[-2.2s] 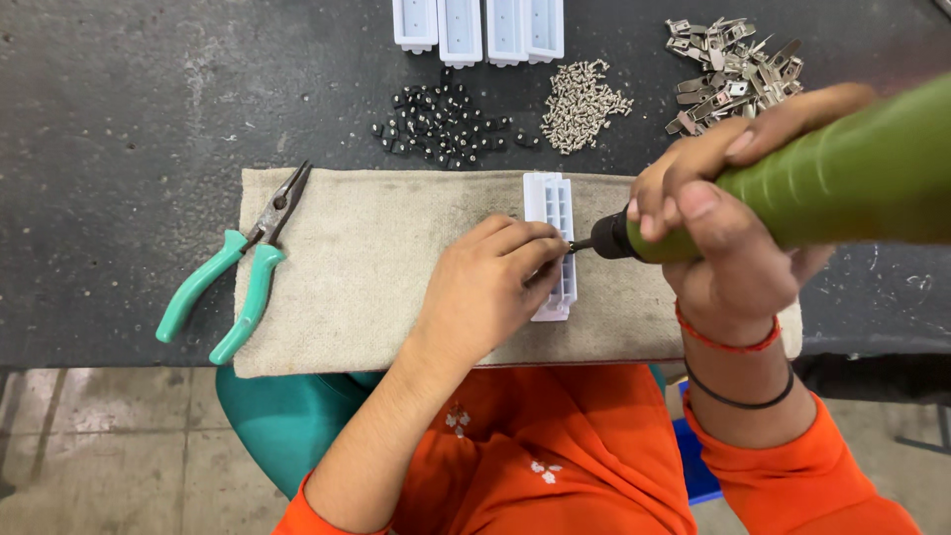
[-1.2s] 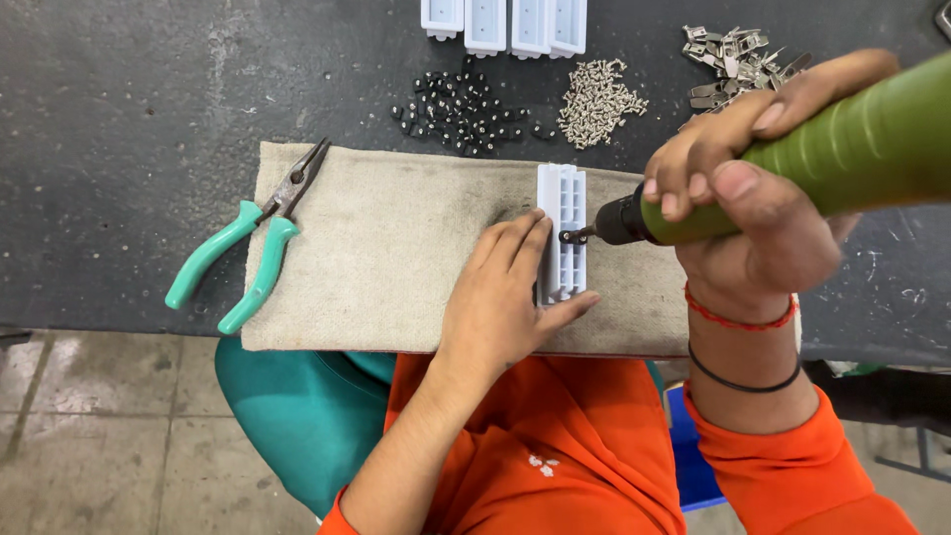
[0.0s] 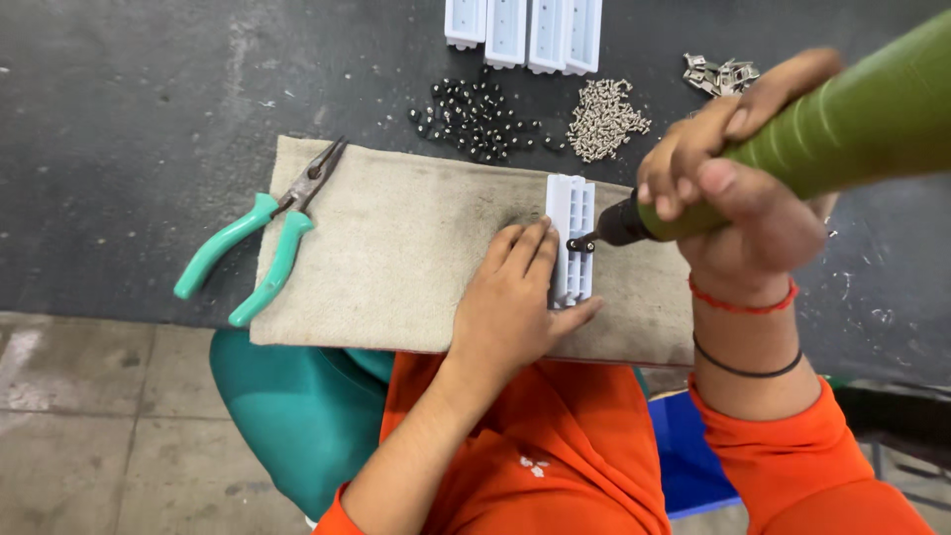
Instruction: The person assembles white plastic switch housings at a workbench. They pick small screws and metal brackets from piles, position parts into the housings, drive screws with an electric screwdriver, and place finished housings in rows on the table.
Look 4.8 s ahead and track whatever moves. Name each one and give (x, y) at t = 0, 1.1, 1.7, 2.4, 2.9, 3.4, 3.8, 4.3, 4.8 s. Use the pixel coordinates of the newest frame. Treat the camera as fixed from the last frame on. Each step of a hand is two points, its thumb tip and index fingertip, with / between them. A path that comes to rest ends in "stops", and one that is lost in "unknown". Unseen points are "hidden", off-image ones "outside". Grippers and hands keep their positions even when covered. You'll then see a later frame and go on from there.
green electric screwdriver: (802, 146) (830, 119) (830, 119) (830, 119) outside (918, 218) (919, 292) outside outside
white plastic switch housing: (571, 242) (545, 236) (528, 226) (521, 212) (577, 240) (598, 251) (612, 267) (597, 255) (596, 254)
left hand: (594, 302)/(548, 233) (345, 304)/(326, 279) (528, 269)/(496, 237) (523, 200)/(512, 157) (608, 241)/(581, 199) (611, 260)/(603, 209) (615, 280)/(619, 228) (612, 264)/(603, 213) (613, 263)/(601, 213)
right hand: (723, 161)/(761, 127) (742, 276)/(742, 265) (669, 273)/(667, 265) (722, 257)/(721, 244) outside (828, 231)/(896, 182) (832, 292)/(925, 230) (838, 225)/(891, 176) (639, 302)/(653, 269)

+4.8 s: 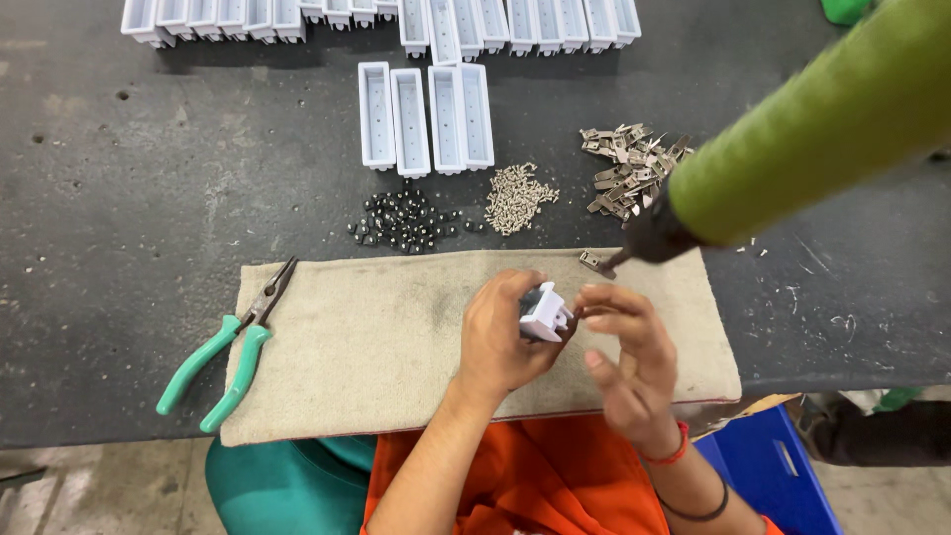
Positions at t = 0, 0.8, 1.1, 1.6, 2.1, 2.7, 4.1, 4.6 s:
white plastic switch housing: (542, 312) (514, 305) (522, 305) (518, 309) (527, 305) (525, 311) (517, 323) (525, 325)
metal spring bracket: (596, 263) (596, 263) (590, 269) (603, 302) (617, 338) (612, 312) (532, 319) (531, 319)
left hand: (567, 317)/(536, 276) (563, 302)/(516, 268) (559, 296)/(518, 266) (555, 303)/(515, 270) (561, 298)/(522, 265) (562, 308)/(525, 274) (561, 316)/(525, 281) (568, 318)/(529, 281)
right hand: (588, 349)/(590, 317) (604, 279)/(617, 252) (595, 280)/(594, 262) (579, 307)/(576, 293) (607, 346)/(621, 333) (602, 345)/(624, 315) (584, 267)/(579, 250) (539, 209)/(545, 204)

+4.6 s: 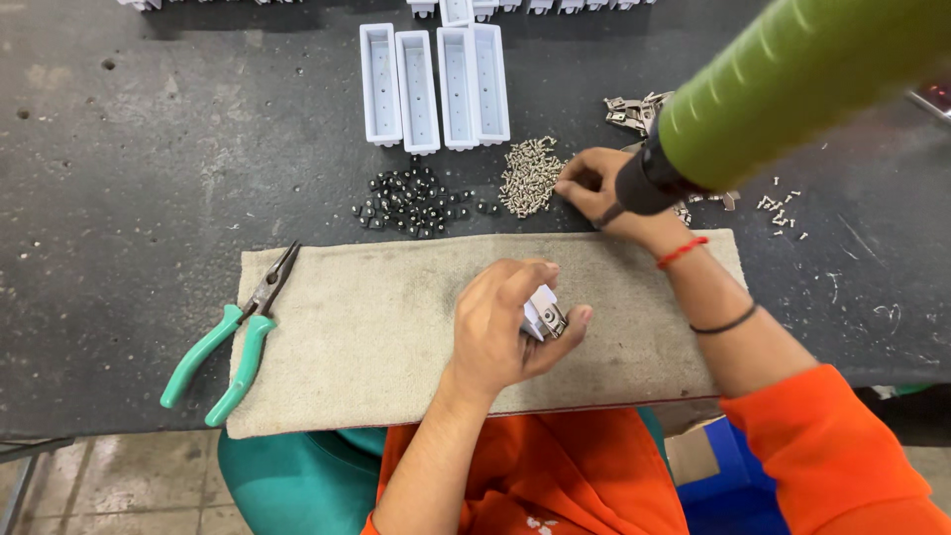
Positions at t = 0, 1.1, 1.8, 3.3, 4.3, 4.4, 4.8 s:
green electric screwdriver: (773, 86) (773, 86) (773, 86) (773, 86) (793, 319) (792, 318) (783, 318)
white plastic switch housing: (541, 314) (547, 313) (557, 312) stops
metal spring bracket: (550, 315) (561, 301) (569, 308) (569, 300) (569, 308) stops
left hand: (587, 305)/(546, 266) (596, 317)/(556, 264) (604, 315)/(565, 261) (599, 305)/(564, 254) (602, 313)/(564, 259) (605, 314)/(564, 260) (609, 313)/(566, 260)
right hand: (555, 184)/(562, 178) (574, 336)/(573, 311) (582, 312)/(589, 297) (605, 316)/(592, 305) outside/(889, 339) outside/(899, 344) outside/(896, 336)

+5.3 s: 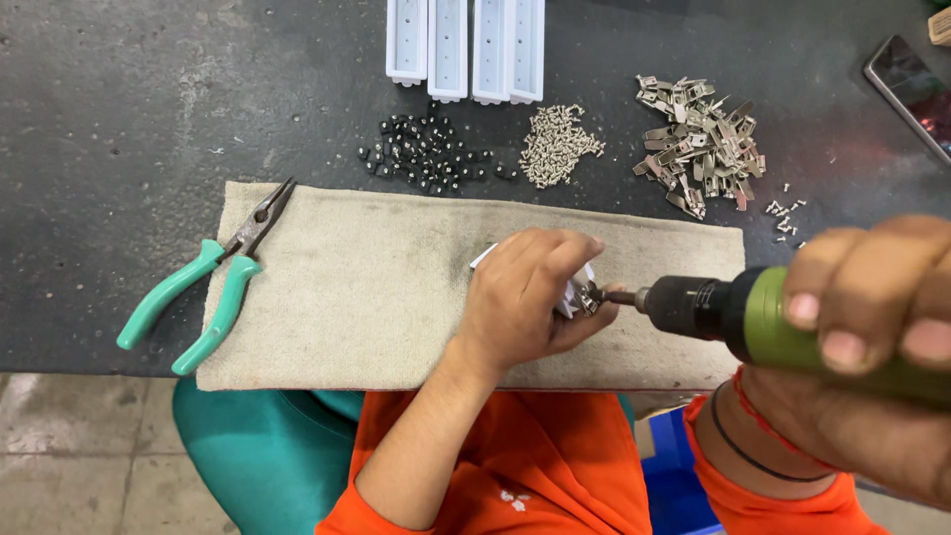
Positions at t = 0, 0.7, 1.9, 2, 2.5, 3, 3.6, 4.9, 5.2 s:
green electric screwdriver: (817, 324) (840, 427) outside outside outside outside outside (833, 246) (834, 237)
white plastic switch housing: (575, 291) (539, 292) (551, 257) (544, 253) (507, 253) (538, 289) (601, 266) (556, 277) (562, 279)
metal spring bracket: (588, 294) hidden (568, 265) (561, 263) (515, 221) (546, 248) (508, 257) hidden hidden
left hand: (622, 302)/(591, 244) (649, 320)/(620, 288) (565, 267)/(551, 219) (558, 267)/(543, 217) (557, 272)/(480, 177) (593, 307)/(474, 173) (556, 283)/(523, 207) (597, 283)/(565, 227) (605, 283)/(573, 228)
right hand: outside/(924, 360) outside (565, 288)/(580, 277) (562, 288)/(575, 274) (611, 285)/(594, 263) (543, 330)/(516, 312) (633, 258)/(654, 238) outside outside

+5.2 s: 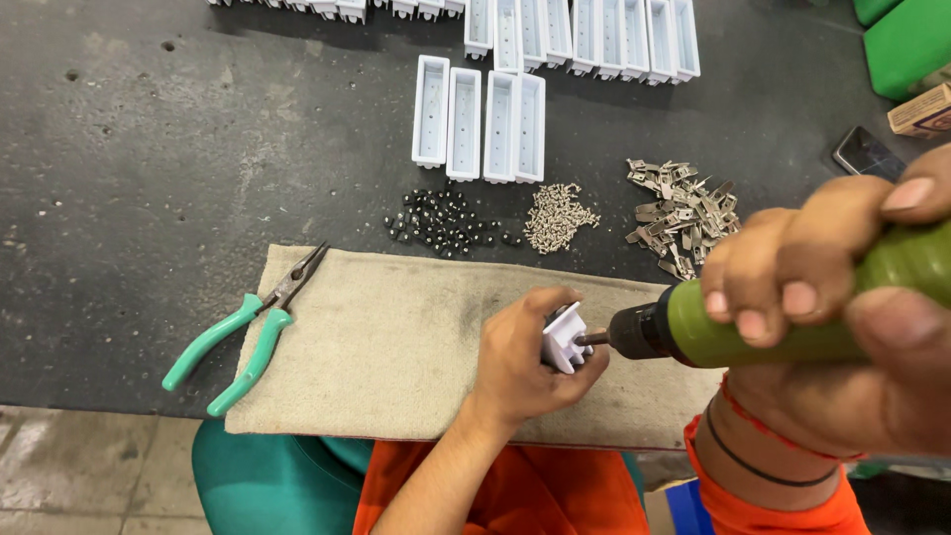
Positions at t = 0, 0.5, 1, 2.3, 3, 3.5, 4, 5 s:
green electric screwdriver: (802, 305) (851, 186) (776, 133) stops
white plastic switch housing: (565, 339) (517, 338) (481, 321) (515, 344) (521, 338) (538, 342) (550, 350) (564, 350)
metal spring bracket: hidden hidden hidden (676, 277) (603, 317) (598, 329) (587, 345) (580, 352)
left hand: (605, 344)/(574, 292) (555, 348)/(524, 299) (526, 322)/(488, 283) (556, 342)/(526, 305) (561, 338)/(530, 297) (583, 348)/(545, 304) (596, 354)/(555, 309) (583, 370)/(566, 307)
right hand: (891, 312)/(889, 245) (723, 277)/(781, 170) (558, 357)/(577, 324) (682, 278)/(683, 267) (594, 354)/(598, 341) (615, 337)/(629, 319) (592, 367)/(607, 348) (581, 380)/(603, 350)

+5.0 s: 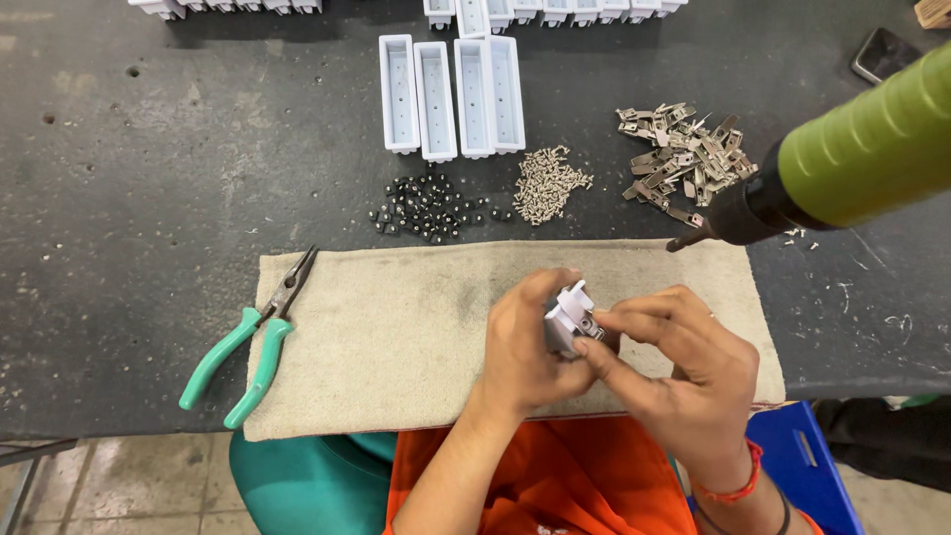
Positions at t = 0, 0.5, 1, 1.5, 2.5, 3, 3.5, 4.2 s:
green electric screwdriver: (854, 156) (854, 156) (854, 156) (854, 156) (854, 156) (854, 156) (854, 156) (840, 275)
white plastic switch housing: (569, 320) (567, 320) (560, 323) (561, 330) (571, 326) (577, 319) (581, 308) (585, 307)
metal spring bracket: (584, 320) (581, 325) (568, 327) (570, 335) (581, 325) (586, 318) (592, 310) (595, 307)
left hand: (592, 336)/(564, 276) (627, 332)/(574, 267) (613, 332)/(574, 282) (617, 338)/(571, 284) (624, 331)/(582, 272) (632, 326)/(586, 266) (639, 313)/(589, 260) (641, 312)/(588, 258)
right hand: (588, 347)/(606, 314) (577, 355)/(599, 320) (646, 211)/(640, 202) (562, 219)/(565, 211) (635, 354)/(592, 313) (608, 323)/(605, 301) (797, 199)/(797, 178) outside/(936, 281)

